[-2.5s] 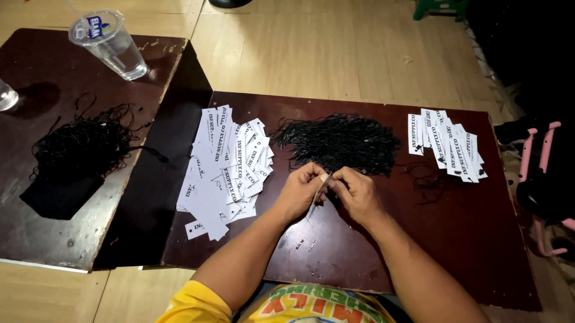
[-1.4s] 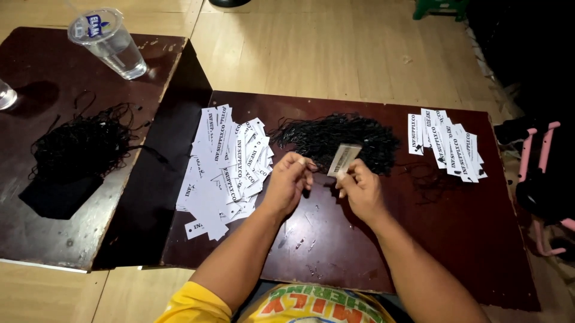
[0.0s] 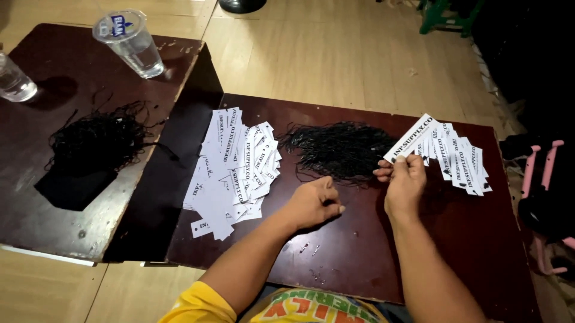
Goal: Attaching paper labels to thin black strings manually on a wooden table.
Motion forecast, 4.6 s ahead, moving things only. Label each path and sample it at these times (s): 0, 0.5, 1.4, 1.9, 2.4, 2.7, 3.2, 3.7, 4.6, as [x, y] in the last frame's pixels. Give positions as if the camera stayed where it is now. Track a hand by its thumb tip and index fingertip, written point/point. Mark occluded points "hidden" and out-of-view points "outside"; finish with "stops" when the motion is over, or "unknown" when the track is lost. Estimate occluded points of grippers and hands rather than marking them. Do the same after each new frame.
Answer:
white printed paper label: [409, 138] [399, 138] [503, 173] [479, 167] [476, 172] stops
thin black string: [386, 167] [379, 168] [473, 201] [456, 196] hidden hidden hidden hidden hidden
thin black string: hidden hidden hidden hidden hidden [365, 184] [367, 182] [354, 192] [357, 184]
left hand: [343, 209]/[338, 206] [345, 200]/[341, 195] [332, 182]/[333, 173] [332, 182]/[333, 174] [334, 182]/[337, 173] [333, 181]/[335, 173] [336, 183]/[338, 174] [346, 197]/[350, 187] [329, 178]/[329, 176]
right hand: [400, 158]/[397, 157] [389, 160]/[391, 158] [497, 195]/[504, 185] [477, 189]/[485, 183] [394, 191]/[398, 183] [393, 188]/[399, 186] [401, 183]/[406, 187] [364, 192]/[363, 190] [389, 189]/[384, 185]

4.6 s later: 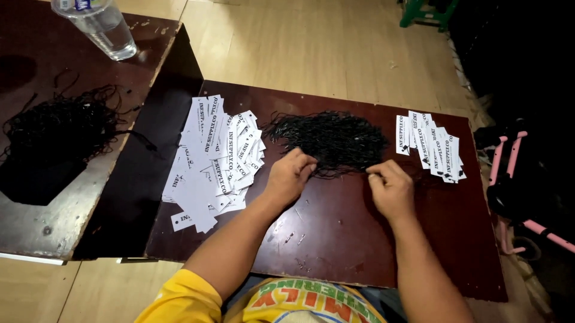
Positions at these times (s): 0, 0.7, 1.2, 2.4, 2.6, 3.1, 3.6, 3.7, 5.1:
white printed paper label: hidden hidden hidden hidden [232, 131] [253, 161] [262, 166] [263, 167] [274, 183]
thin black string: [342, 170] [326, 181] [292, 168] [260, 172] [258, 172] [275, 173] [278, 170] [279, 169] [286, 163]
left hand: [315, 164]/[315, 163] [328, 184]/[332, 168] [290, 170]/[293, 155] [197, 146]/[198, 145] [237, 142]/[233, 139] [251, 153]/[254, 134] [260, 153]/[270, 140] [262, 154]/[271, 142] [280, 165]/[287, 159]
right hand: [373, 175]/[368, 171] [324, 187]/[324, 185] [294, 174]/[291, 175] [263, 180]/[265, 183] [260, 183]/[265, 185] [278, 171]/[276, 174] [283, 165]/[281, 166] [285, 164]/[283, 166] [291, 163]/[291, 165]

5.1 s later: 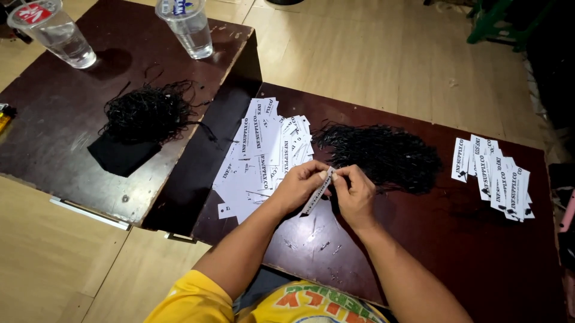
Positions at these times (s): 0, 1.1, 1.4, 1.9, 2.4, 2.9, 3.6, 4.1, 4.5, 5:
white printed paper label: [317, 190] [313, 205] [313, 191] [325, 160] [372, 139] [445, 177] [512, 195] [505, 198] stops
thin black string: [332, 173] [325, 177] [324, 175] [316, 175] [357, 178] [433, 208] [477, 220] hidden hidden hidden
left hand: [326, 174]/[333, 169] [323, 176]/[326, 180] [310, 162]/[315, 167] [293, 149]/[292, 154] [304, 158]/[304, 160] [347, 203]/[350, 191] [342, 199]/[345, 192] [350, 197]/[347, 190] [364, 189]/[363, 186] [375, 204]/[375, 195]
right hand: [337, 174]/[337, 176] [328, 182]/[324, 169] [335, 178]/[333, 177] [337, 174]/[338, 178] [377, 163]/[375, 164] [447, 202]/[447, 202] [508, 220]/[522, 218] [415, 208]/[416, 205] [381, 193]/[382, 190] [377, 196]/[379, 200]

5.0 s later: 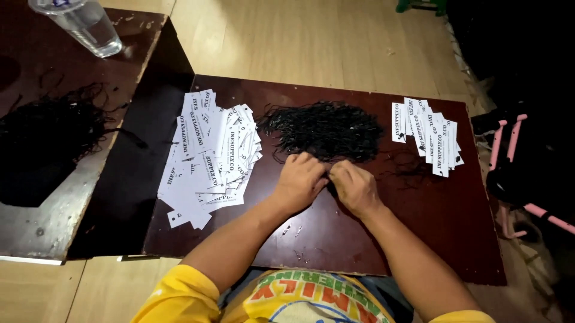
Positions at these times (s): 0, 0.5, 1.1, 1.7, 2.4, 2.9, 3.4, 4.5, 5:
white printed paper label: hidden hidden hidden hidden hidden hidden [179, 130] [265, 151] [304, 166]
thin black string: [328, 172] [334, 157] [326, 178] [319, 188] [259, 174] [262, 174] [262, 174] [281, 164] [321, 151]
left hand: [329, 180]/[327, 171] [290, 145]/[286, 147] [327, 184]/[330, 165] [248, 139]/[240, 131] [207, 144]/[189, 146] [206, 144]/[194, 146] [186, 134]/[188, 143] [262, 159]/[262, 136] [308, 153]/[314, 143]
right hand: [329, 172]/[332, 176] [382, 154]/[379, 150] [321, 188]/[321, 180] [322, 183]/[321, 187] [262, 170]/[262, 173] [264, 171]/[265, 174] [265, 171]/[265, 174] [280, 161]/[280, 161] [328, 149]/[325, 152]

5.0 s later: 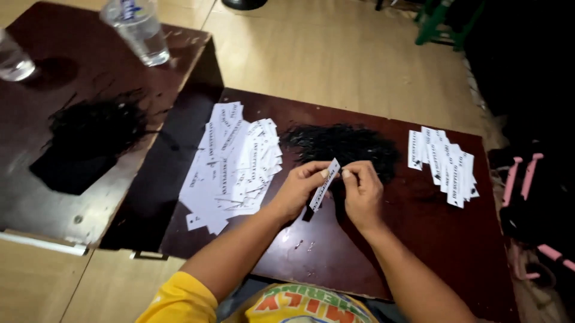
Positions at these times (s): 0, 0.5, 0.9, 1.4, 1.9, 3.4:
white printed paper label: [323, 185] [326, 198] [323, 213] [312, 210] [328, 168] [486, 177]
thin black string: [341, 171] [340, 179] [330, 186] [321, 181] [324, 184] [460, 206]
left hand: [329, 173]/[335, 164] [329, 187]/[335, 177] [328, 185]/[329, 189] [323, 183]/[325, 189] [305, 166]/[310, 171] [336, 211]/[338, 206]
right hand: [349, 170]/[345, 173] [342, 178]/[342, 181] [334, 186]/[334, 190] [328, 192]/[325, 181] [343, 179]/[348, 174] [486, 200]/[489, 192]

